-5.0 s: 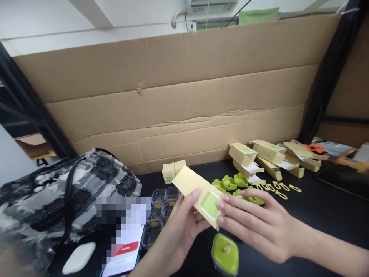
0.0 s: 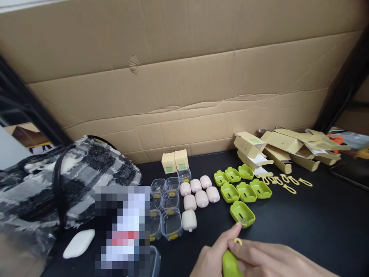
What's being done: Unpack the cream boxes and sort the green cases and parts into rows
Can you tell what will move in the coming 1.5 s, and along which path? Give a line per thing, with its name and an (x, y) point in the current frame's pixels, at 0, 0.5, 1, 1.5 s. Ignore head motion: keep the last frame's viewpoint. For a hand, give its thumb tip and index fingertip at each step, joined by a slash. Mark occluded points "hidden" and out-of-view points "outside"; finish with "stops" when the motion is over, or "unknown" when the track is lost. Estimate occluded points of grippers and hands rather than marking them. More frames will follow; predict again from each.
green case lid: (232, 264) (235, 266) (262, 241) (263, 232)
yellow loop strap: (238, 242) (242, 257) hidden hidden
left hand: (243, 266)/(231, 225) outside/(226, 216) unknown

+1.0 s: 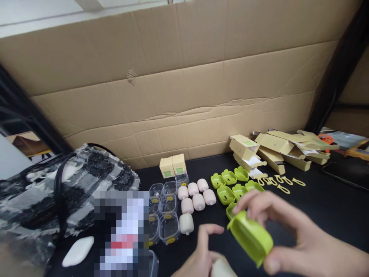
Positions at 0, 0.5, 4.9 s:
green case lid: (251, 238) (251, 230) (255, 212)
right hand: (257, 260)/(252, 229) (259, 254)/(255, 218) (289, 190)/(287, 190)

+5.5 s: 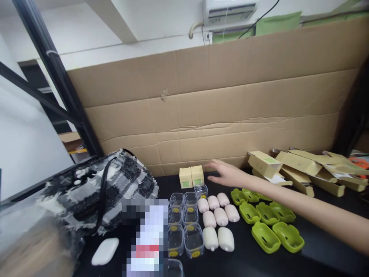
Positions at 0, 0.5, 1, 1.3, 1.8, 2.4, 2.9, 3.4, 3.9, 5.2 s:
cream carton: (197, 175) (220, 177) (232, 216) (234, 214) (233, 218) (210, 200) (234, 219) (222, 210) (229, 216) (237, 173)
green case lid: hidden hidden hidden hidden (255, 190) (266, 258) (265, 270) (265, 270) hidden (260, 267)
clear case base: hidden hidden hidden hidden (264, 201) hidden hidden hidden hidden outside
yellow loop strap: hidden hidden hidden (235, 215) (246, 229) (264, 255) hidden hidden hidden (254, 258)
right hand: (208, 176)/(204, 169) (222, 187)/(217, 168) (278, 266)/(271, 253) (253, 231)/(242, 223) (266, 181)/(262, 191) (267, 250)/(255, 242) (285, 269)/(253, 259) (275, 264)/(262, 260) (251, 226)/(239, 209) (256, 224)/(248, 223)

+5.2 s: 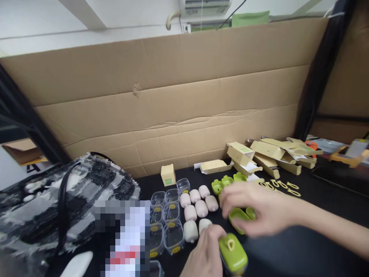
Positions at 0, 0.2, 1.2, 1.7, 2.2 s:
green case lid: (233, 252) (237, 259) (239, 215) (237, 234) (235, 254)
clear case base: (229, 270) (225, 265) hidden (171, 266) (171, 266)
white rounded insert: hidden hidden (234, 228) (231, 248) (228, 271)
yellow loop strap: (231, 245) (236, 248) (238, 198) hidden hidden
left hand: (230, 271)/(226, 236) outside/(226, 240) unknown
right hand: (230, 213)/(223, 213) (237, 258)/(238, 258) (238, 199)/(235, 208) unknown

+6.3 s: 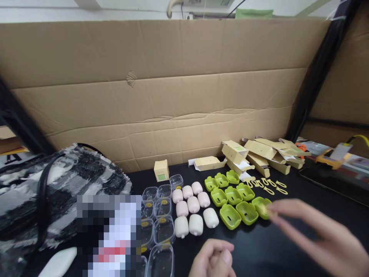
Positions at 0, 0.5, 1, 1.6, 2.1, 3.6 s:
yellow loop strap: (263, 209) (258, 184) (270, 191) stops
cream carton: (161, 171) (161, 171) (160, 171) (205, 205) (203, 207) (180, 186)
green case with loop strap: hidden hidden hidden hidden (202, 203) (228, 250)
right hand: (276, 223)/(269, 214) (259, 184)/(253, 184) (154, 164)/(153, 159) (215, 233)/(226, 215) (231, 249)/(225, 233) (228, 243)/(230, 246)

